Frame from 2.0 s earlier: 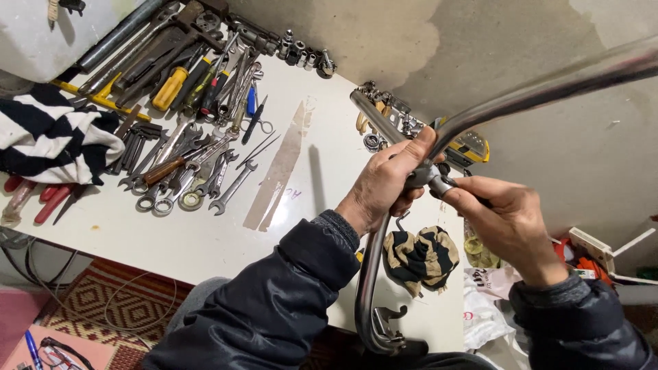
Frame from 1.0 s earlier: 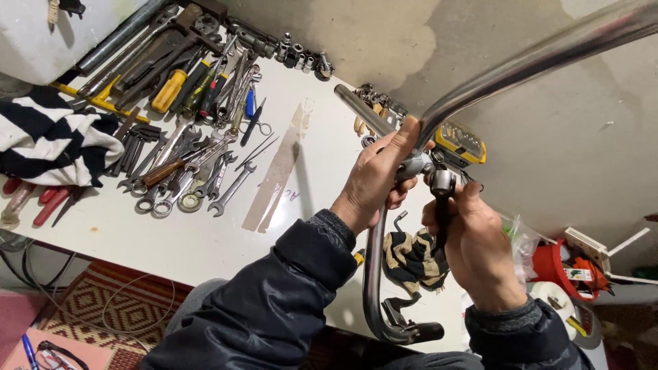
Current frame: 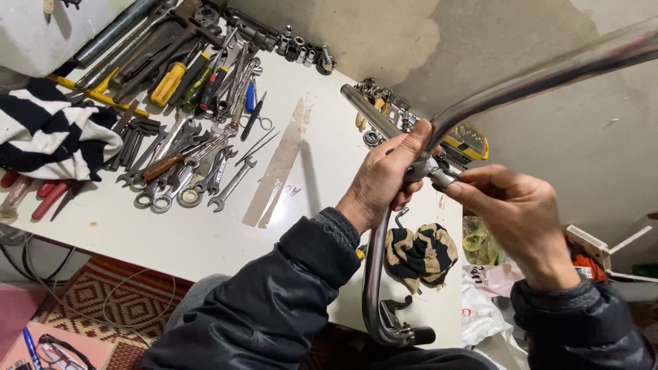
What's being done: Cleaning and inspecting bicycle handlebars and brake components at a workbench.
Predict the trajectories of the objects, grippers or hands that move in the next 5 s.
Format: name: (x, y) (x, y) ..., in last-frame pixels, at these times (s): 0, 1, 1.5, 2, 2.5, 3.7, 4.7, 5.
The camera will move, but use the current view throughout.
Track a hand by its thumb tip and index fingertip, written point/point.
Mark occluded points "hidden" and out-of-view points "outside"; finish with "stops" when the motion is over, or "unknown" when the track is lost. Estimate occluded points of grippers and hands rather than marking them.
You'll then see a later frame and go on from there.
chrome bicycle handlebar with stem and brake levers: (416, 164) (422, 178) (413, 183) (406, 173) (394, 163) (398, 162) (401, 167) (399, 168)
ratchet socket wrench: (465, 187) (455, 209) (449, 214) (426, 206) (449, 197) (420, 193) (446, 188) (424, 201)
left hand: (423, 121)/(438, 156) (439, 141)/(442, 175) (428, 141)/(441, 177) (399, 127)/(427, 163) (386, 116)/(418, 152) (387, 117)/(417, 147) (400, 121)/(427, 155) (400, 125)/(409, 163)
right hand: (452, 189)/(453, 178) (442, 200)/(437, 203) (440, 201)/(433, 211) (446, 175)/(422, 194) (441, 181)/(437, 200) (438, 162)/(406, 182) (436, 182)/(435, 183) (434, 177)/(419, 192)

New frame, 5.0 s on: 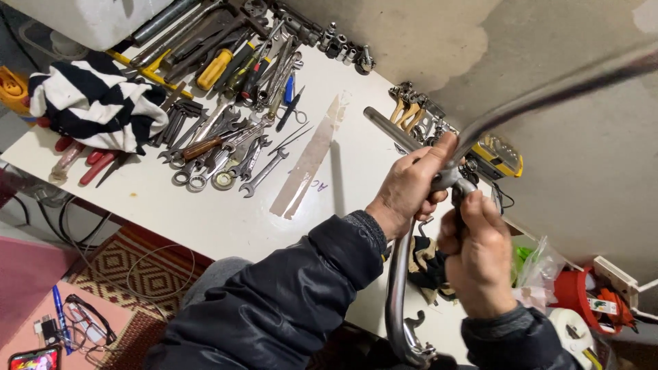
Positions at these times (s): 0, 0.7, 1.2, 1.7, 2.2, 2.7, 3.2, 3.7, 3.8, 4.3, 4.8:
chrome bicycle handlebar with stem and brake levers: (442, 177) (441, 170) (444, 178) (444, 177) (441, 169) (441, 171) (444, 176) (439, 177) (441, 178) (438, 170) (433, 165)
ratchet socket wrench: (462, 214) (480, 209) (484, 209) (467, 216) (458, 208) (480, 203) (485, 203) (472, 207) (472, 208) (456, 204) (474, 213)
left hand: (451, 133)/(453, 173) (444, 122)/(463, 161) (454, 129)/(470, 167) (456, 132)/(459, 169) (441, 120)/(460, 156) (445, 121)/(466, 160) (450, 125)/(469, 166) (448, 135)/(459, 171) (450, 134)/(464, 172) (439, 124)/(460, 158) (435, 113)/(459, 154)
right hand: (475, 190)/(457, 204) (474, 194)/(468, 218) (473, 196)/(476, 222) (476, 192)/(458, 206) (484, 182)/(449, 195) (471, 190)/(467, 220) (475, 193)/(466, 206) (467, 197)/(460, 210) (469, 196)/(460, 213) (476, 181)/(451, 196) (474, 201)/(463, 221)

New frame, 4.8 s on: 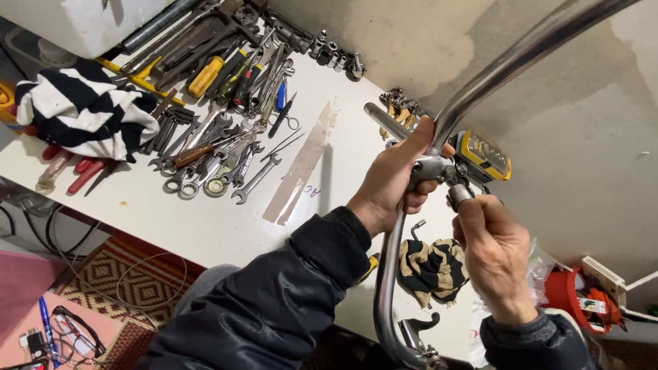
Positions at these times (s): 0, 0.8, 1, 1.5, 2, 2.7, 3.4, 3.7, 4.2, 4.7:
chrome bicycle handlebar with stem and brake levers: (427, 168) (436, 183) (438, 183) (444, 192) (435, 177) (436, 170) (439, 182) (443, 183) (442, 185) (439, 178)
ratchet socket wrench: (467, 214) (485, 203) (486, 207) (484, 215) (465, 205) (462, 212) (488, 204) (480, 208) (470, 217) (459, 211)
left hand: (427, 117)/(451, 157) (446, 136)/(458, 179) (447, 140)/(459, 181) (458, 150)/(467, 189) (440, 130)/(460, 165) (435, 118)/(453, 156) (449, 134)/(464, 178) (452, 139)/(462, 178) (456, 144)/(434, 182) (449, 134)/(452, 170)
right hand: (466, 203)/(456, 222) (463, 206)/(471, 191) (464, 207)/(465, 194) (468, 214)/(476, 228) (472, 188)/(468, 218) (470, 191)/(448, 204) (469, 202)/(465, 198) (470, 202)/(462, 211) (464, 201)/(455, 220) (471, 190)/(443, 202)

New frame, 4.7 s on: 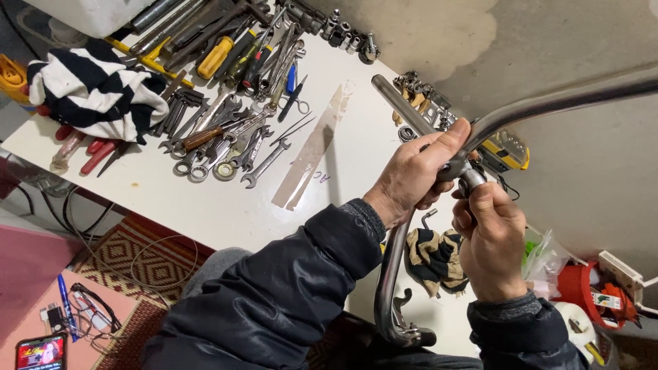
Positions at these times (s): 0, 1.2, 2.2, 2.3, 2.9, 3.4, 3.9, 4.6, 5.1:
chrome bicycle handlebar with stem and brake levers: (452, 166) (453, 160) (453, 160) (451, 158) (453, 170) (461, 177) (462, 179) (457, 166) (456, 157)
ratchet socket wrench: (472, 202) (468, 192) (470, 207) (475, 208) (494, 195) (500, 201) (496, 207) (468, 193) (470, 192)
left hand: (466, 120)/(467, 159) (455, 109)/(473, 147) (460, 108)/(471, 147) (457, 107)/(469, 146) (467, 121)/(478, 160) (476, 131)/(480, 171) (474, 134)/(481, 173) (463, 120)/(470, 151) (459, 108)/(476, 145)
right hand: (487, 181)/(456, 192) (501, 166)/(447, 171) (503, 182)/(461, 188) (500, 180)/(466, 191) (479, 191)/(479, 186) (483, 197)/(478, 202) (486, 199)/(478, 211) (499, 175)/(457, 193) (503, 176)/(456, 184)

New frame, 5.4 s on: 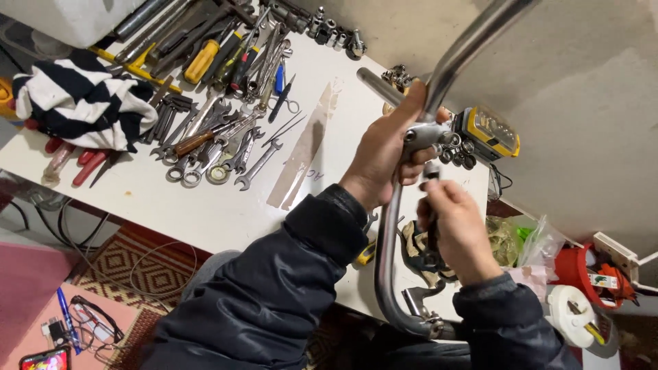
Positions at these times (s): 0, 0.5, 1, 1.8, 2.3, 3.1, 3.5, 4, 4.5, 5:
chrome bicycle handlebar with stem and brake levers: (421, 135) (407, 124) (395, 112) (460, 179) (464, 208) (436, 206) (436, 179) (482, 204) (440, 181) (445, 190)
ratchet socket wrench: (432, 206) (394, 232) (410, 250) stops
black and tan striped rag: (424, 254) (424, 254) (472, 250) outside outside outside outside outside outside hidden
left hand: (415, 80)/(444, 122) (399, 69)/(432, 110) (374, 66)/(430, 91) (438, 124)/(503, 165) (459, 160)/(500, 198) (424, 164)/(446, 211) (422, 136)/(445, 182) (474, 144)/(499, 197) (424, 135)/(457, 177) (442, 148)/(475, 179)
right hand: (434, 179)/(424, 189) (382, 213)/(387, 216) (441, 268)/(455, 235) (539, 217)/(533, 188) (542, 198)/(560, 178) (604, 223)/(590, 237) outside (498, 207)/(499, 199) outside (505, 269)/(543, 203)

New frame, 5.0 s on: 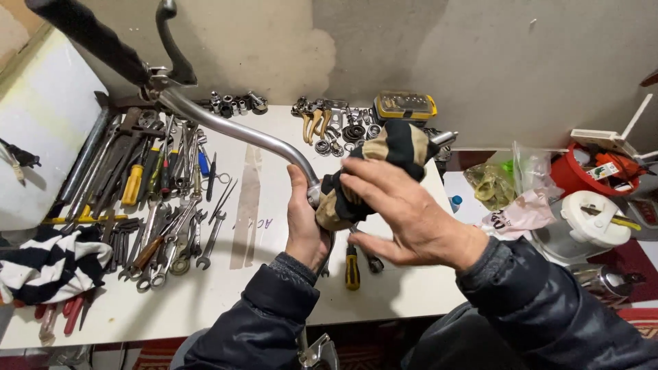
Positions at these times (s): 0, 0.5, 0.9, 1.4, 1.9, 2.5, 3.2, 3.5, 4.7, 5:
chrome bicycle handlebar with stem and brake levers: (317, 193) (318, 191) (316, 193) (332, 190) (347, 198) (379, 166) (367, 192) (372, 199) (376, 224) (381, 225)
black and tan striped rag: (375, 173) (421, 150) (375, 188) (364, 202) (419, 215) (425, 219) (394, 265) (398, 265) (508, 129) (434, 197)
left hand: (289, 166)/(341, 171) (283, 162)/(328, 179) (282, 158)/(333, 177) (312, 167)/(346, 191) (325, 158)/(357, 188) (408, 224)/(392, 202) (400, 189)/(411, 200) (369, 185)/(401, 185) (393, 209)/(396, 232) (389, 206)/(398, 240)
right hand: (350, 238)/(343, 176) (403, 159)/(379, 152) (363, 185)/(343, 170) (347, 221)/(354, 196) (400, 220)/(407, 200) (418, 214)/(413, 193) (389, 252)/(397, 228) (388, 258)/(403, 240) (552, 103)/(552, 90) (442, 179)/(442, 151)

